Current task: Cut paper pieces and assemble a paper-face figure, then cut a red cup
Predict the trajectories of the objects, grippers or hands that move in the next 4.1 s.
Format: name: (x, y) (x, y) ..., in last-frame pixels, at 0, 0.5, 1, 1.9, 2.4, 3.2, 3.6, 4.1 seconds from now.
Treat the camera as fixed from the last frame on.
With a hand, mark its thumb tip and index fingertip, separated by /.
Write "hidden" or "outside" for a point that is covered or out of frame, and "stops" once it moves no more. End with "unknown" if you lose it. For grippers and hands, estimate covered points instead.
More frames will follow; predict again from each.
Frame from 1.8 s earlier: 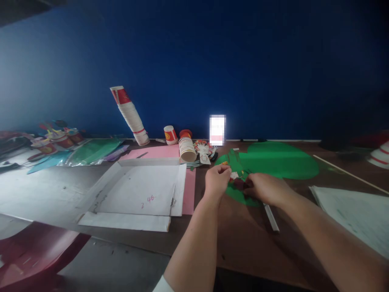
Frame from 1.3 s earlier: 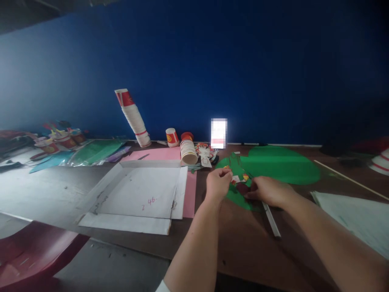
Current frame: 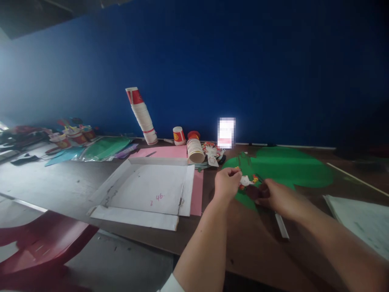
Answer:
paper-face figure with dark red body: (250, 186) (252, 185) (255, 175) (252, 160) (254, 160) (253, 160) (253, 160) (248, 161)
small green paper cutout: (244, 165) (244, 165) (239, 162) (248, 174) (249, 174) (250, 175) stops
left hand: (240, 173)/(242, 173) (240, 174)/(242, 173) (237, 168)/(236, 167) (241, 179)/(242, 179) (241, 178)/(242, 178) (241, 180)/(243, 180) (241, 181)/(243, 181) (243, 182)/(244, 184)
right hand: (257, 199)/(262, 193) (256, 199)/(257, 199) (259, 180)/(256, 181) (255, 182)/(249, 175) (256, 179)/(251, 174) (257, 180)/(251, 175) (257, 179)/(251, 174) (254, 179)/(253, 176)

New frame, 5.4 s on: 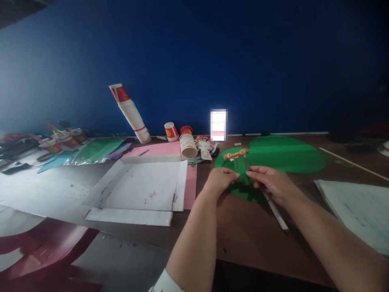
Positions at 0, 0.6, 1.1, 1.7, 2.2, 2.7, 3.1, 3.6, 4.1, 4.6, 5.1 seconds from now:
paper-face figure with dark red body: (236, 156) (236, 155) (236, 156) (235, 155) (232, 155) (231, 153) (232, 154) (234, 154) (229, 151) stops
left hand: (239, 174)/(238, 178) (238, 173)/(237, 178) (239, 175)/(237, 178) (242, 174)/(236, 175) (238, 173)/(233, 175) (239, 171)/(233, 174) (240, 171)/(234, 174) (241, 172)/(236, 176) (236, 168)/(232, 172) stops
right hand: (245, 172)/(245, 169) (245, 173)/(244, 169) (244, 172)/(245, 169) (244, 172)/(245, 169) (247, 168)/(246, 172) (243, 176)/(247, 183) (242, 179)/(245, 183) (239, 178)/(244, 183) (247, 179)/(246, 179) (246, 182)/(244, 180) (243, 180)/(245, 183)

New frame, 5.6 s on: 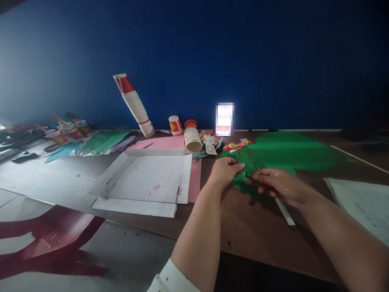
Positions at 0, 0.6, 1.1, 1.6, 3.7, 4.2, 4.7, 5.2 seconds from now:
black-handled scissors: hidden hidden hidden hidden hidden (274, 174) (285, 178) (278, 193)
paper-face figure with dark red body: (237, 146) (237, 147) (244, 149) (243, 147) (235, 141) (236, 140) (236, 139) (229, 141)
left hand: (245, 165)/(240, 168) (243, 166)/(239, 170) (249, 169)/(244, 170) (249, 168)/(240, 171) (241, 161)/(234, 167) (241, 161)/(234, 167) (242, 160)/(236, 167) (239, 159)/(233, 165)
right hand: (248, 176)/(251, 180) (252, 173)/(250, 172) (253, 167)/(254, 170) (252, 167)/(254, 170) unknown

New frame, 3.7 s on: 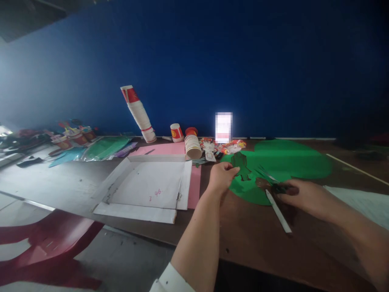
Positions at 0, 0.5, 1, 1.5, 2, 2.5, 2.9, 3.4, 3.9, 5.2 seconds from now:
black-handled scissors: hidden (272, 182) (282, 185) (275, 200) (272, 203) (269, 205) (266, 203) (266, 201) (272, 166) (264, 162)
paper-face figure with dark red body: (233, 148) (234, 148) (234, 147) (227, 148) (225, 151) (222, 150) (220, 147) (220, 144) (225, 146) (233, 151)
small green paper cutout: (241, 165) (241, 165) (242, 165) (238, 163) (238, 163) (235, 159) (234, 156) (234, 156) (239, 160) (243, 166)
left hand: (239, 168)/(233, 174) (239, 168)/(233, 173) (240, 167)/(234, 173) (237, 166)/(232, 172) (239, 164)/(231, 169) (238, 161)/(229, 167) (237, 158)/(229, 164) (235, 157)/(229, 163) (239, 161)/(234, 167) (242, 169)/(235, 174)

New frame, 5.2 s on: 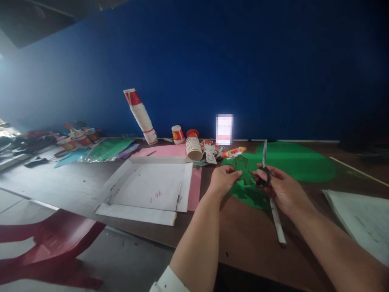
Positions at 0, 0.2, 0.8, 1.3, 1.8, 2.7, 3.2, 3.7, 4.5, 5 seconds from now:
black-handled scissors: (264, 165) (263, 164) (264, 166) (266, 189) (268, 208) stops
paper-face figure with dark red body: (234, 153) (233, 155) (235, 153) (224, 150) (227, 149) stops
small green paper cutout: (243, 169) (243, 169) (243, 169) (236, 163) (238, 163) stops
left hand: (243, 172)/(235, 177) (243, 172)/(235, 177) (242, 172)/(235, 177) (235, 166)/(230, 173) (236, 166)/(232, 172) stops
right hand: (257, 169)/(257, 164) (255, 172)/(257, 163) (255, 172)/(256, 164) (264, 196)/(259, 192) (267, 215)/(260, 208) (268, 217)/(262, 211) stops

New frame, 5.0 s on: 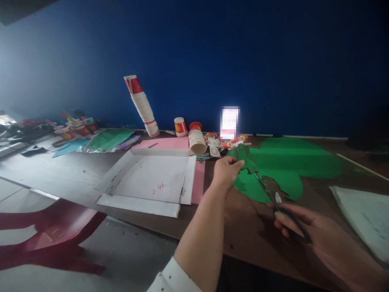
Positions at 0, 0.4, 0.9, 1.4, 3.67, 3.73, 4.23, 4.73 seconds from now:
black-handled scissors: (275, 204) (275, 203) (275, 203) (272, 204) (297, 214) stops
paper-face figure with dark red body: (236, 143) (236, 143) (236, 143) (235, 143) (244, 159) (245, 160) (247, 163) hidden
small green paper cutout: (245, 158) (245, 158) (246, 158) (245, 158) (249, 172) (250, 173) (251, 181) (253, 184)
left hand: (244, 161)/(237, 167) (245, 162)/(237, 167) (244, 162)/(237, 167) (244, 161)/(237, 167) (247, 177)/(240, 180) (247, 178)/(241, 181) (245, 183)/(244, 185) (244, 181)/(241, 183)
right hand: (274, 212)/(267, 206) (275, 211)/(266, 205) (274, 213)/(267, 207) (271, 213)/(265, 205) (273, 171)/(276, 175) (263, 164)/(264, 169) (248, 162)/(249, 163) unknown

